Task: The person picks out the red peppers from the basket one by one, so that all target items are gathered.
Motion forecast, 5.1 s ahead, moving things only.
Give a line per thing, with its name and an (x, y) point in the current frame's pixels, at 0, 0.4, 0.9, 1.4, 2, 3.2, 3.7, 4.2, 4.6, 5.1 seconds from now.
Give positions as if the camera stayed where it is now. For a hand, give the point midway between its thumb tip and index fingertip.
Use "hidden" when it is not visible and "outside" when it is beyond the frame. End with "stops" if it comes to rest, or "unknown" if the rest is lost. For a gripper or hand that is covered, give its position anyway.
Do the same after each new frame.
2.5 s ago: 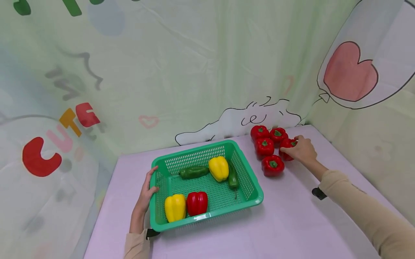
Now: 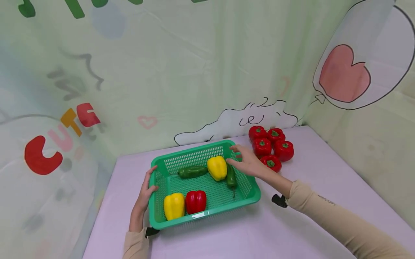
red bell pepper: (196, 201) (196, 201) (196, 201) (195, 202) (195, 201) (199, 193) (224, 164) (250, 153) (275, 152) (292, 161)
right hand: (238, 154) (215, 173) (203, 191) (203, 201) (203, 199) (207, 189) (234, 158) (262, 147) (286, 147) (302, 155)

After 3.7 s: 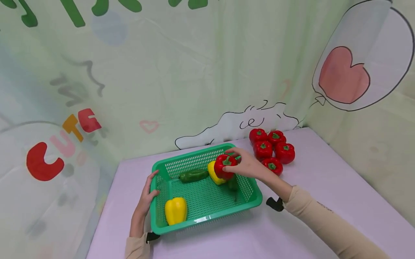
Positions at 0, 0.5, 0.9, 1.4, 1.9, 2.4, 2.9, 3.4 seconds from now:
red bell pepper: (225, 167) (251, 156) (275, 155) (293, 163) (297, 174) (295, 178) (294, 175) (295, 173)
right hand: (235, 161) (262, 150) (286, 149) (303, 157) (307, 167) (305, 172) (305, 170) (305, 169)

